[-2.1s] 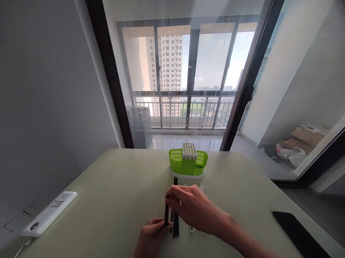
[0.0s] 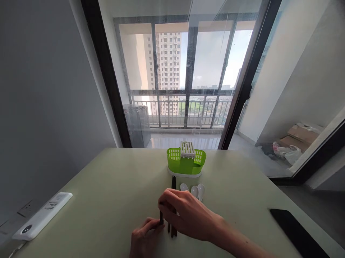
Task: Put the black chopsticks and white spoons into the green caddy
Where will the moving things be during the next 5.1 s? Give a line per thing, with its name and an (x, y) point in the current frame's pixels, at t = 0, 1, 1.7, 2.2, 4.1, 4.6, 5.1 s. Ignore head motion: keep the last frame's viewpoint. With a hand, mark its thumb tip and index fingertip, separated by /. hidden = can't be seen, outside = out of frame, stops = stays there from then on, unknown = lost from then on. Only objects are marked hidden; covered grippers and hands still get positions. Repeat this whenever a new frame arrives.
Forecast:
pair of black chopsticks: (161, 214) (171, 172) (178, 149) stops
pair of black chopsticks: (170, 215) (170, 215) (170, 215) (170, 215) (165, 193) (174, 197) (170, 197)
left hand: (163, 226)/(165, 229) (167, 225)/(165, 221) (164, 223)/(164, 228) (163, 223)/(164, 229) (151, 211)/(156, 212) (172, 208)/(174, 210) (168, 212)/(173, 208)
right hand: (164, 207)/(164, 213) (183, 150)/(186, 155) (178, 136)/(180, 138) (176, 140)/(181, 140) (193, 212)/(192, 217) (175, 186)/(175, 187) (169, 189)/(172, 193)

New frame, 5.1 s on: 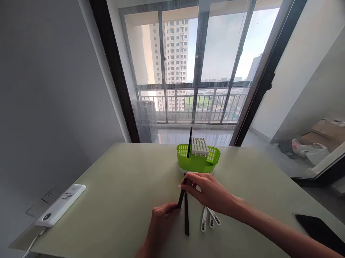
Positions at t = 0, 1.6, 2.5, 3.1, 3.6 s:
pair of black chopsticks: (182, 194) (188, 146) (189, 141) stops
pair of black chopsticks: (187, 207) (187, 207) (186, 204) (179, 207) (180, 210)
left hand: (179, 209)/(183, 206) (176, 206)/(175, 209) (175, 203)/(176, 209) (174, 201)/(175, 205) (175, 199)/(175, 203)
right hand: (181, 187)/(184, 191) (186, 131)/(189, 134) (188, 209)/(185, 211) (182, 219)/(179, 217) (185, 222)/(182, 217)

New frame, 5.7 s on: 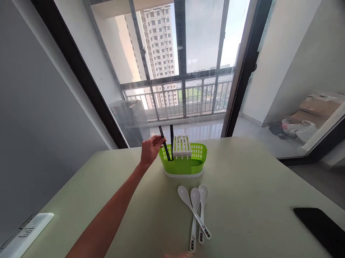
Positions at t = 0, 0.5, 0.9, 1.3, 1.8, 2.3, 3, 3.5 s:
white spoon: (194, 211) (194, 211) (194, 211) (193, 210) (153, 160) (167, 152) (170, 159) (169, 158)
left hand: (168, 139)/(166, 139) (169, 144)/(166, 141) (165, 171)/(164, 175) (187, 194)/(180, 195) (138, 153)/(137, 152) (163, 153)/(165, 151) (171, 172)/(172, 165) (200, 193)/(197, 194)

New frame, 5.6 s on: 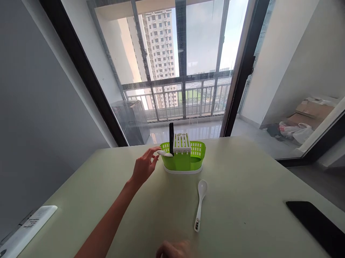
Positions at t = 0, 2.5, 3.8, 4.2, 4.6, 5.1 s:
white spoon: (162, 153) (187, 146) stops
green utensil caddy: (183, 156) (183, 156) (209, 148) stops
left hand: (159, 157)/(161, 151) (147, 169)/(145, 165) (139, 182)/(141, 180) (139, 182)/(143, 181) (142, 182)/(144, 181) (144, 183)/(146, 182)

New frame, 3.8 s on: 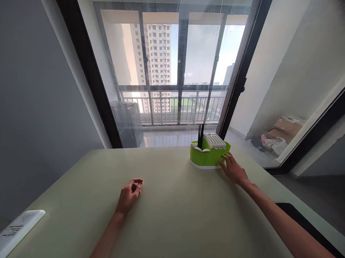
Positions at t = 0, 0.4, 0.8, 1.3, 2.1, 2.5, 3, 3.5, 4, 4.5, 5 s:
green utensil caddy: (209, 153) (212, 153) (212, 153) (212, 153) (212, 153) (212, 153) (212, 153) (212, 153) (207, 153) (188, 157) (180, 158)
right hand: (221, 162)/(221, 156) (219, 171)/(225, 159) (185, 187)/(188, 176) (179, 179)/(181, 169) unknown

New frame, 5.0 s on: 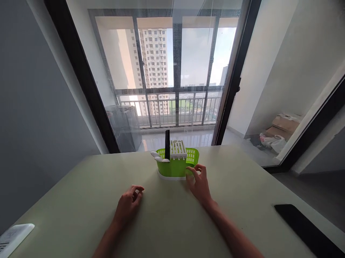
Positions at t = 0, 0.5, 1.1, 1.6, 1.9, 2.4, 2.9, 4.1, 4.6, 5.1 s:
pair of black chopsticks: (168, 145) (168, 145) (168, 145) (168, 145) (168, 145) (168, 145) hidden (96, 204) (78, 230) (96, 231)
pair of black chopsticks: (168, 145) (168, 145) (168, 145) (168, 145) (168, 145) (168, 145) hidden (105, 203) (86, 229) (97, 231)
pair of black chopsticks: (167, 145) (167, 145) (167, 145) (167, 145) (167, 145) (167, 145) hidden (96, 204) (76, 230) (84, 228)
left hand: (142, 192)/(144, 191) (142, 191)/(144, 190) (142, 191)/(144, 190) (142, 190)/(144, 190) (143, 189)/(143, 189) (131, 159)/(131, 160) unknown
right hand: (188, 175)/(186, 169) (185, 177)/(183, 170) (186, 178)/(183, 169) (186, 177)/(184, 170) (182, 183)/(184, 189) (180, 185)/(183, 192) (180, 185)/(182, 191) (180, 186)/(183, 193) stops

